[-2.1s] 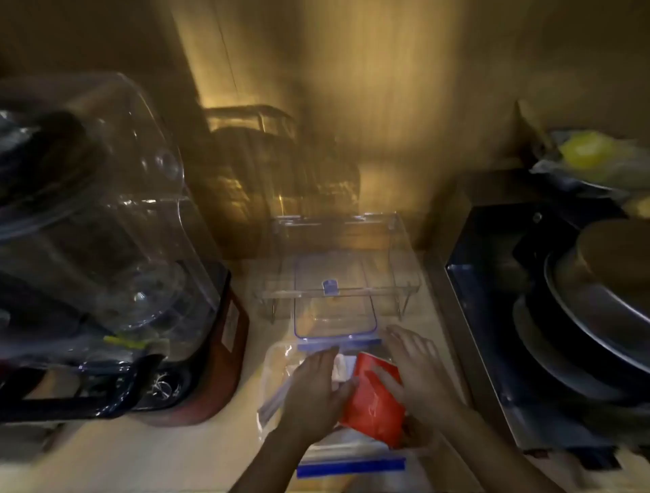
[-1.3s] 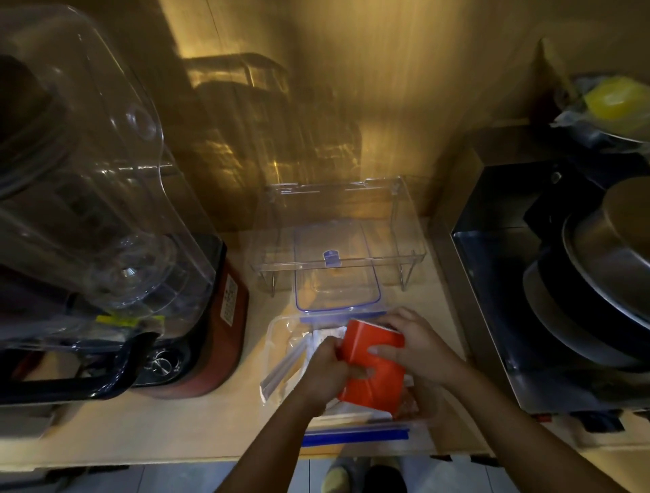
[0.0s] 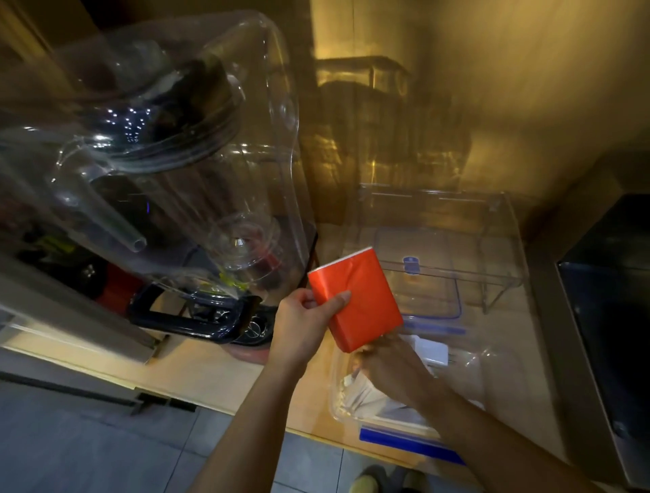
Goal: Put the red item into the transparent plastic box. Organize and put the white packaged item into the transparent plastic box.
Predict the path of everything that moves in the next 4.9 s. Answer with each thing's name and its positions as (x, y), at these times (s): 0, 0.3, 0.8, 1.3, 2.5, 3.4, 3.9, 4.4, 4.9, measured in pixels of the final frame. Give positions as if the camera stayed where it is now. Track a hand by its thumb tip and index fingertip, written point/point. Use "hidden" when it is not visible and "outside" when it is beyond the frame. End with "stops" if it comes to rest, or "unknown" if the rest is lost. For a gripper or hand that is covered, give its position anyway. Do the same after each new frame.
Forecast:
red flat packet: (356, 300) (357, 295) (355, 307) (352, 330) (390, 329) (389, 356) (382, 353) (386, 358) (386, 358)
bunch of long white wrapped items: (366, 391) (378, 398) (373, 387) (374, 395) (391, 402) (410, 413) (410, 413) (418, 419) (426, 418)
left hand: (348, 292)/(330, 298) (349, 288)/(334, 294) (349, 301)/(332, 301) (348, 323)/(329, 317) (385, 341)/(372, 310) (394, 366)/(406, 323) (371, 377)/(384, 346) (406, 410)/(423, 398) (407, 412)/(409, 406)
right hand: (371, 389)/(372, 382) (416, 399)/(417, 387) (395, 386)/(384, 369) (388, 355)/(380, 331) (399, 404)/(389, 356) (406, 360)/(409, 344) (402, 368)/(400, 362) (420, 431)/(427, 380) (445, 425)/(441, 374)

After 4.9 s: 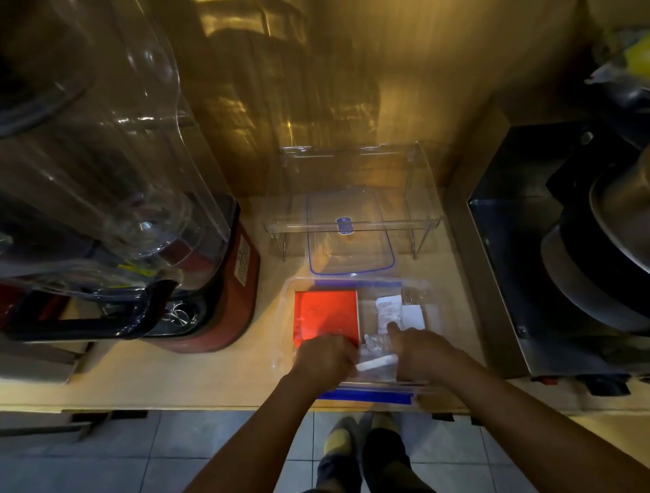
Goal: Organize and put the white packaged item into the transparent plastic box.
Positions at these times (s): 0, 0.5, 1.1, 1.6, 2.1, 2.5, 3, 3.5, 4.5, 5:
white round item: hidden (382, 319) (369, 314) stops
left hand: (355, 362)/(356, 357) (347, 358)/(355, 352) (368, 369)/(368, 349) (369, 367)/(366, 362) (367, 364)/(358, 360) (369, 365)/(364, 357) (370, 365)/(361, 355) (365, 363)/(357, 354) (369, 368)/(361, 355) (367, 373)/(354, 357)
right hand: (389, 365)/(382, 322) (375, 317)/(376, 317) (382, 367)/(368, 357) (378, 334)/(376, 331) (395, 362)/(393, 347) (397, 362)/(393, 356) (390, 366)/(390, 367) (381, 367)/(375, 366) (391, 352)/(388, 339) (388, 372)/(376, 374)

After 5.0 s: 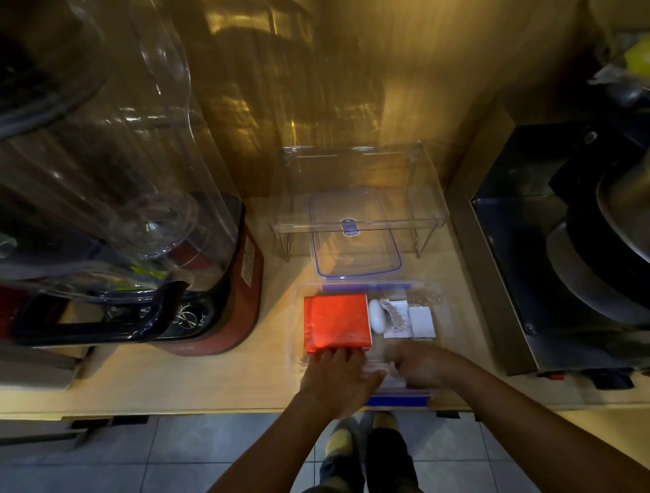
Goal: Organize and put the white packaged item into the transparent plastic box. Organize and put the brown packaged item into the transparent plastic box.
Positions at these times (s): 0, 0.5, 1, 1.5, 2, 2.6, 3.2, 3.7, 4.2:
brown snack packet with white top: (394, 316) (394, 316) (394, 313) (392, 308) (397, 331) (395, 315) (376, 324) (366, 323) (364, 322)
left hand: (376, 373)/(361, 356) (378, 370)/(366, 367) (379, 366)/(371, 363) (382, 317)/(376, 291) (389, 346)/(388, 342) (389, 316)/(384, 312) (369, 314)/(369, 322) (354, 312)/(359, 320) (354, 311)/(359, 318)
right hand: (396, 370)/(384, 373) (398, 367)/(395, 372) (396, 325)/(392, 305) (397, 314)/(396, 320) (393, 303)/(392, 304) (399, 309)/(401, 314) (400, 308)/(399, 318) (400, 309)/(406, 300) (397, 311)/(402, 306)

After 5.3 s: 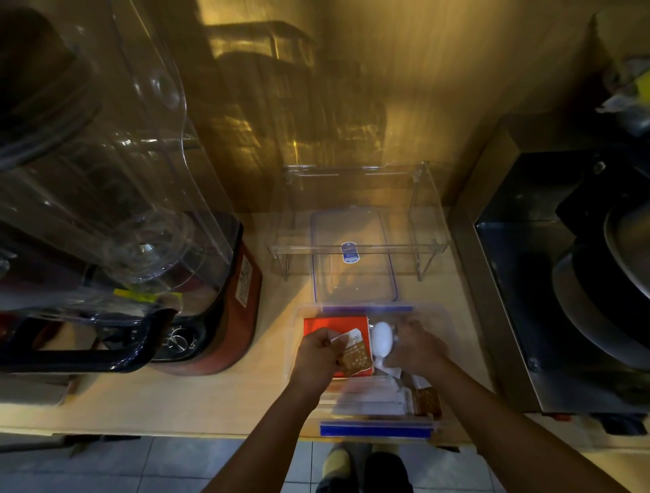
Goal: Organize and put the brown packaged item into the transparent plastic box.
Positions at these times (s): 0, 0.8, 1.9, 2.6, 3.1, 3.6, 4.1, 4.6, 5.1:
brown snack packet with white top: (352, 353) (363, 346) (391, 366) (368, 357) (368, 362) (366, 348) (376, 348) (423, 381) (430, 398)
brown snack packet with white top: (424, 401) (424, 401) (424, 401) (424, 401) (416, 399) (394, 344) (382, 346) (422, 383) hidden
brown snack packet with white label: hidden (401, 343) (385, 362) hidden hidden hidden hidden hidden hidden
small white rectangular block: hidden (427, 374) (430, 378) (415, 366) (417, 340) stops
left hand: (345, 334)/(349, 343) (351, 326)/(357, 332) (365, 340)/(380, 348) (354, 341)/(357, 342) (359, 344)/(360, 345) (352, 332)/(355, 333) (369, 337)/(368, 336) (401, 367)/(408, 366) (411, 374)/(416, 380)
right hand: (381, 356)/(392, 326) (409, 323)/(399, 323) (380, 341)/(384, 337) (410, 366)/(402, 333) (411, 386)/(406, 381) (396, 340)/(403, 343) (378, 343)/(388, 348) (417, 360)/(413, 369) (421, 369)/(415, 359)

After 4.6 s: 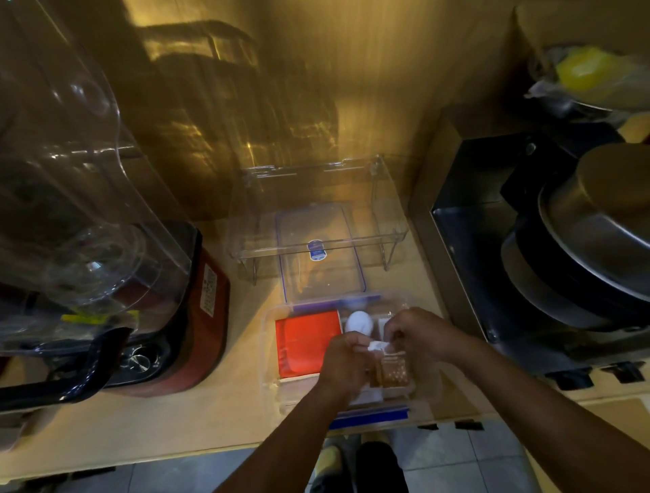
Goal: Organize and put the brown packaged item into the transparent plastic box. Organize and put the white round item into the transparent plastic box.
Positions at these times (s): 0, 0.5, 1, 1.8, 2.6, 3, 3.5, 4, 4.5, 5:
white round item: (359, 324) (359, 324) (359, 324) hidden (332, 321) (329, 325) (328, 310) (355, 316) (357, 322) (365, 333)
brown snack packet with white top: (391, 366) (401, 383) (400, 383) (399, 375) stops
small white rectangular block: (386, 327) (386, 327) (386, 327) hidden (360, 322) (356, 321) hidden hidden hidden hidden
left hand: (373, 356)/(379, 354) (384, 361)/(389, 367) (381, 355)/(382, 356) (363, 329)/(357, 308) (342, 334)/(331, 303) (340, 339)/(334, 311) (344, 316)/(324, 291) (343, 313)/(341, 306) (352, 323)/(348, 311) (370, 334)/(367, 317)
right hand: (387, 347)/(384, 356) (394, 355)/(387, 346) (390, 362)/(384, 346) (381, 337)/(379, 317) (373, 333)/(371, 321) (359, 325)/(365, 307) (346, 337)/(337, 315) (359, 326)/(353, 309) (362, 329)/(356, 313) (364, 343)/(363, 318)

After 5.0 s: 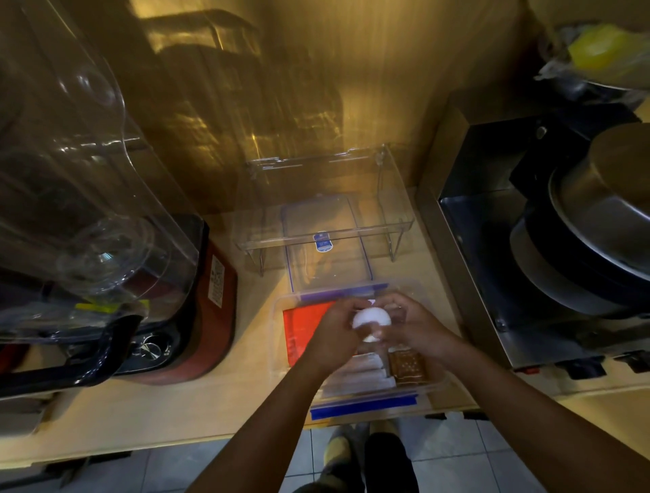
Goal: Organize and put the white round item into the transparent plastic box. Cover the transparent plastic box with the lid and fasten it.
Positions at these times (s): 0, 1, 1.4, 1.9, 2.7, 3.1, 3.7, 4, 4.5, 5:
white round item: (372, 322) (373, 337) stops
clear lid with blue trim: (326, 246) (326, 246) (326, 246) (324, 242) (326, 241) (321, 236) (323, 250) (337, 260) (373, 293) (360, 332)
left hand: (377, 323)/(374, 307) (362, 345)/(361, 314) (302, 276)/(292, 271) (293, 266)/(288, 285) (309, 261)/(314, 259) (288, 264)/(290, 256) (310, 276)/(314, 271) (285, 269)/(287, 269) (286, 293)/(283, 304) (292, 348)/(270, 347)
right hand: (370, 332)/(370, 307) (370, 337)/(378, 324) (375, 276)/(375, 277) (361, 266)/(366, 267) (343, 252)/(344, 257) (354, 253)/(350, 248) (352, 255)/(364, 241) (394, 262)/(395, 246) (439, 259)/(425, 259) (404, 294)/(418, 271)

